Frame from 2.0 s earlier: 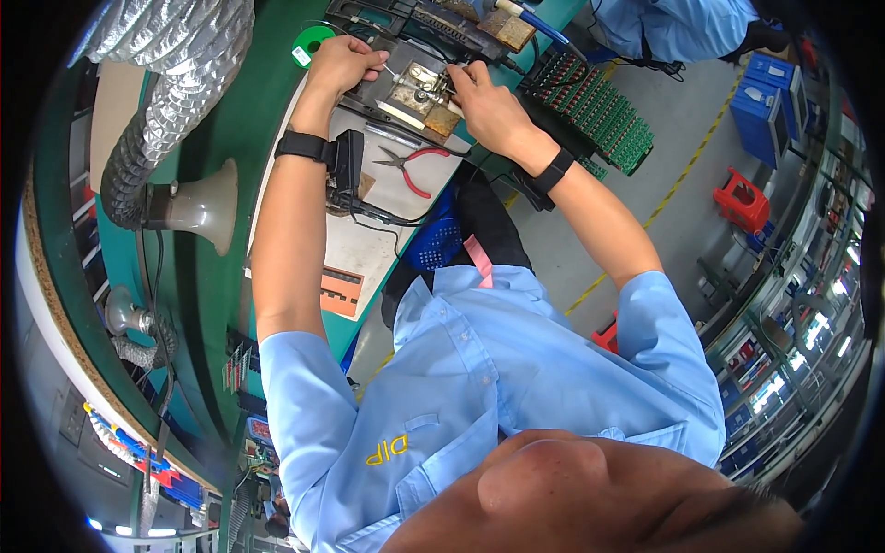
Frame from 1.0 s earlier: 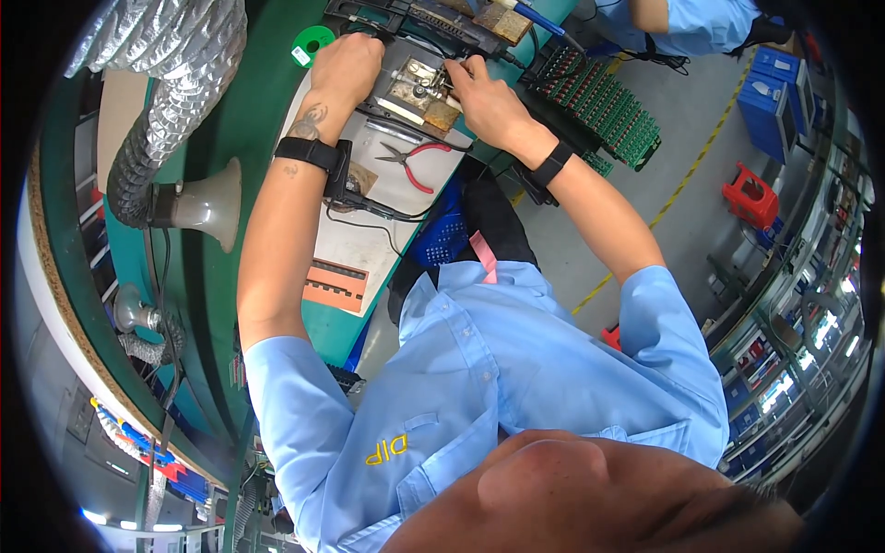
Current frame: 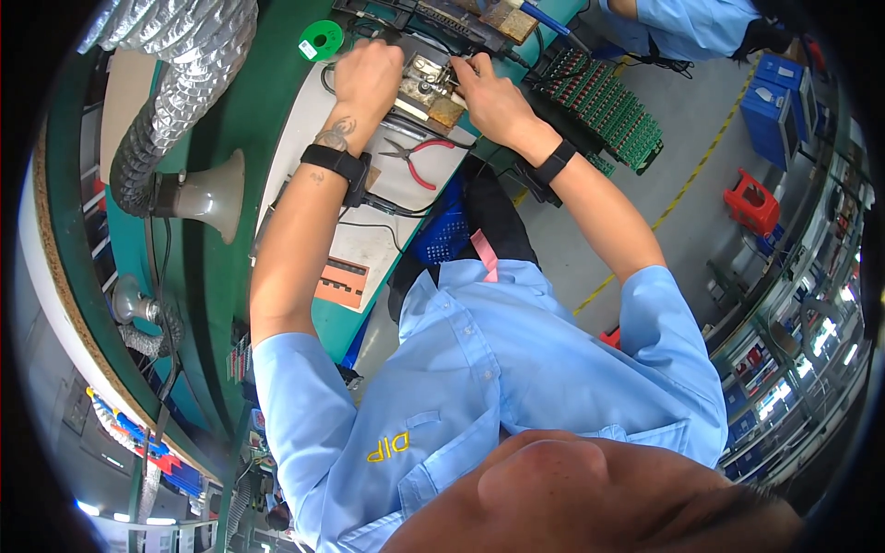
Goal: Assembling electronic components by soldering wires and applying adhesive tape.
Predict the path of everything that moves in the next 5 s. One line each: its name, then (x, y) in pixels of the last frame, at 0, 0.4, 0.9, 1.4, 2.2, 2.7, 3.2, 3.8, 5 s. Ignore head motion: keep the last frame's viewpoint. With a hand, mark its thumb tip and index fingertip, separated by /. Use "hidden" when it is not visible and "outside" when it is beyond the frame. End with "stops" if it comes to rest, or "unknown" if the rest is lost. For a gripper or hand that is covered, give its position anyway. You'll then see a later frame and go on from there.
right hand: (465, 90)/(458, 61) (463, 90)/(458, 61) (465, 90)/(457, 61) (465, 90)/(459, 62) (465, 89)/(457, 60) (465, 89)/(457, 61) (463, 90)/(457, 61) (464, 91)/(485, 61) (467, 85)/(489, 81)

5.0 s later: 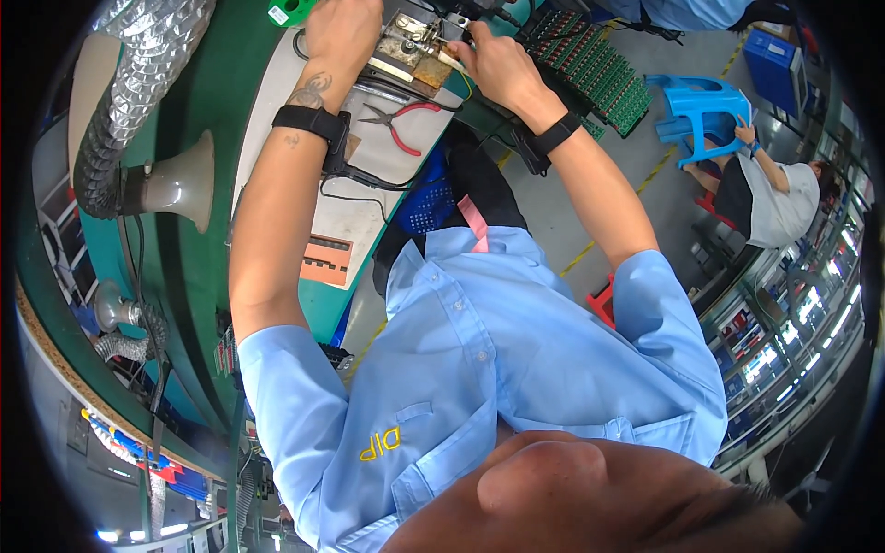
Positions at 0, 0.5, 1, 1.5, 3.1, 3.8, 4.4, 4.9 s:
green solder wire spool: (289, 10) (289, 10) (289, 10) (289, 10) hidden outside (338, 11) (337, 5)
metal spool spindle: (383, 91) (383, 91) (383, 91) (383, 91) (354, 104) (413, 11) outside (344, 8)
left hand: (356, 16)/(354, 19) (369, 26)/(365, 9) (358, 23)/(371, 10) (365, 32)/(378, 16) outside (309, 1)/(253, 4) (346, 41)/(312, 4) (338, 36)/outside
right hand: (453, 46)/(476, 41) (454, 47)/(477, 40) (452, 47)/(474, 33) (457, 47)/(477, 34) (379, 111)/(381, 100) (430, 14)/(426, 4) outside outside

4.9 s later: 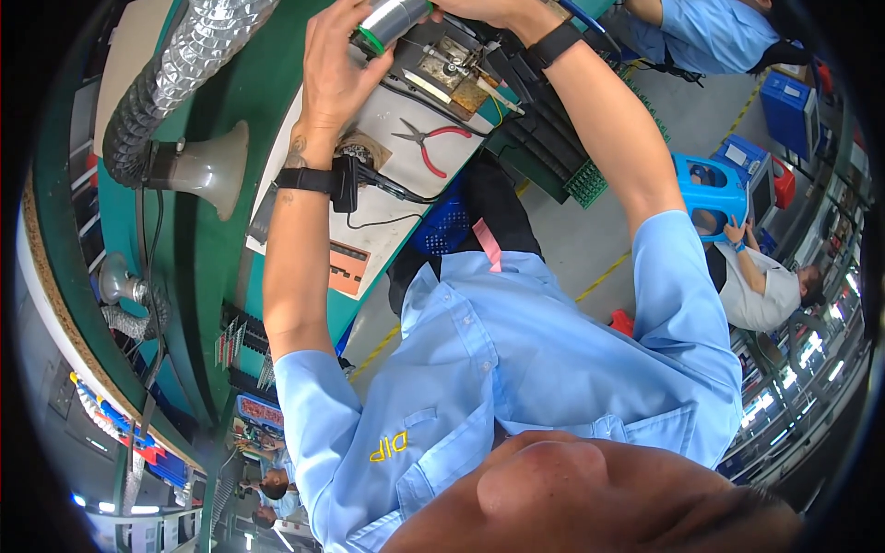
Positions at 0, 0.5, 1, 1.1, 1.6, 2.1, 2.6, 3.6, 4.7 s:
metal spool spindle: (399, 22) (367, 52) (370, 41) (369, 39) (369, 42) (379, 51) (383, 47) (383, 47) hidden
black soldering iron: (379, 181) (379, 181) (379, 181) (379, 181) (379, 181) (379, 181) (379, 181) (379, 181) (389, 235)
left hand: (389, 48)/outside (409, 47)/(362, 20) (416, 34)/(360, 14) (415, 33)/(363, 13) (409, 34)/(362, 17) (420, 47)/(368, 22) (419, 93)/(356, 62) (431, 234)/(428, 219) (370, 192)/(385, 178)
right hand: outside outside outside outside outside outside (521, 34)/(503, 16) (493, 89)/(501, 45) (482, 179)/(479, 170)

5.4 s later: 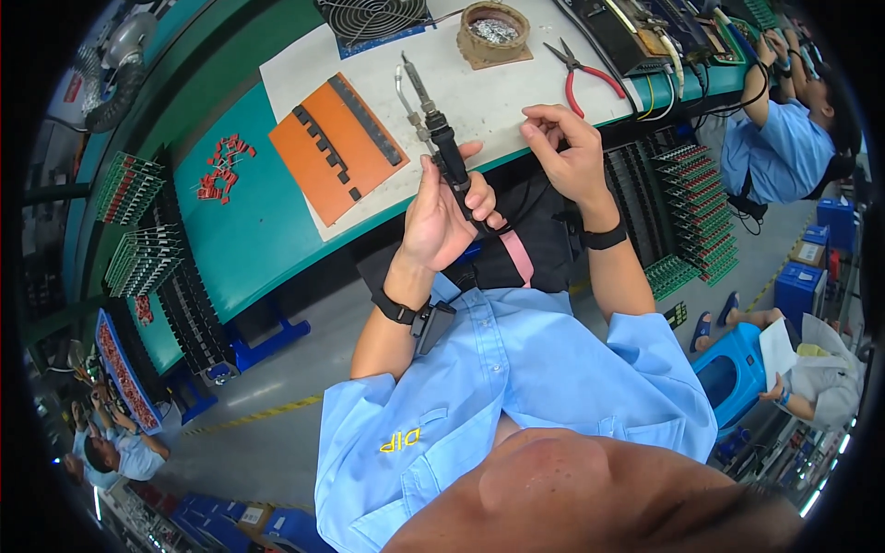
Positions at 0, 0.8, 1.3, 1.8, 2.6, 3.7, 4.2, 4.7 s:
black soldering iron: (442, 138) (464, 147) (468, 147) (467, 144) (480, 146) (461, 109) (441, 118) (421, 135)
left hand: (422, 158)/(480, 146) (431, 149)/(483, 152) (436, 149)/(485, 151) (438, 150)/(484, 152) (431, 150)/(477, 149) (424, 119)/(474, 123) (403, 122)/(452, 119) (379, 139)/(424, 123)
right hand: (527, 129)/(528, 114) (527, 134)/(528, 123) (526, 134)/(526, 124) (524, 134)/(525, 124) (520, 136)/(522, 129) (523, 133)/(523, 126) (493, 218)/(489, 203) (486, 211)/(498, 197)

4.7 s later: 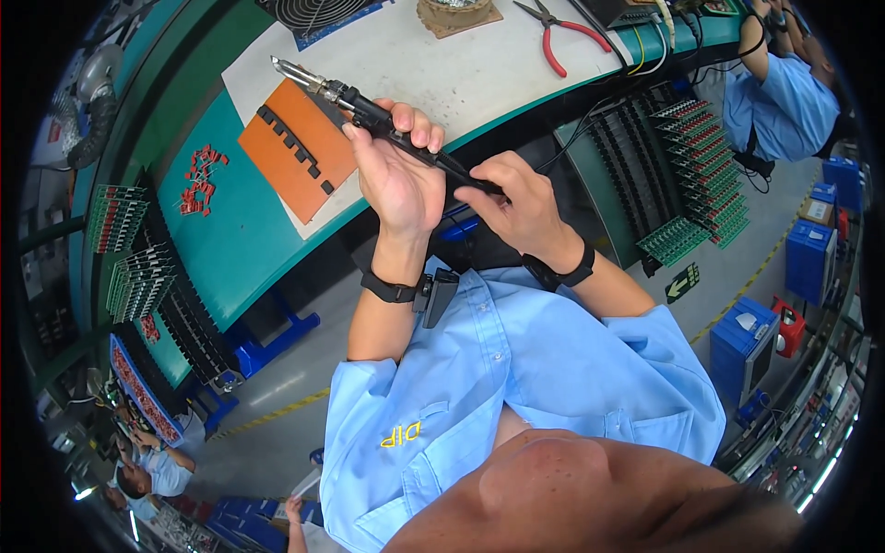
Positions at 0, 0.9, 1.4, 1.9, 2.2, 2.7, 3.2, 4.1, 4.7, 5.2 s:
black soldering iron: (373, 118) (371, 118) (367, 118) (367, 122) (365, 126) (354, 146) (346, 157) (347, 148) stops
left hand: (342, 127)/(387, 102) (347, 133)/(393, 111) (348, 135)/(393, 112) (349, 137)/(394, 118) (348, 139)/(391, 128) (339, 158)/(389, 166) (329, 161)/(386, 185) (341, 154)/(382, 175) stops
right hand: (469, 187)/(480, 171) (466, 196)/(477, 189) (465, 198)/(475, 192) (462, 203)/(475, 195) (460, 210)/(473, 203) (458, 227)/(473, 222) (455, 233)/(471, 228) stops

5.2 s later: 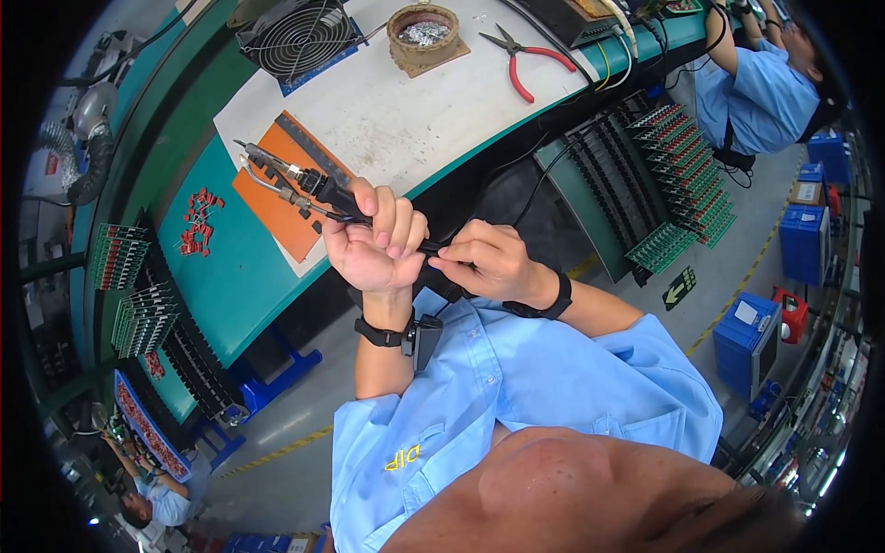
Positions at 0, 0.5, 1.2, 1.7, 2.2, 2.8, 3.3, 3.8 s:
black soldering iron: (330, 191) (322, 195) (292, 188) (296, 184) (302, 179) (309, 176) (324, 165) (315, 172)
left hand: (328, 199)/(363, 213) (320, 201)/(352, 209) (287, 192)/(312, 185) (291, 189)/(317, 182) (298, 185)/(325, 178) (308, 182)/(335, 173) (311, 174)/(348, 168) (307, 183)/(340, 177)
right hand: (436, 261)/(449, 255) (430, 257)/(443, 250) (407, 237)/(419, 230) (408, 234)/(422, 226) (416, 235)/(429, 225) (424, 235)/(436, 226) (430, 228)/(442, 217) (425, 232)/(436, 221)

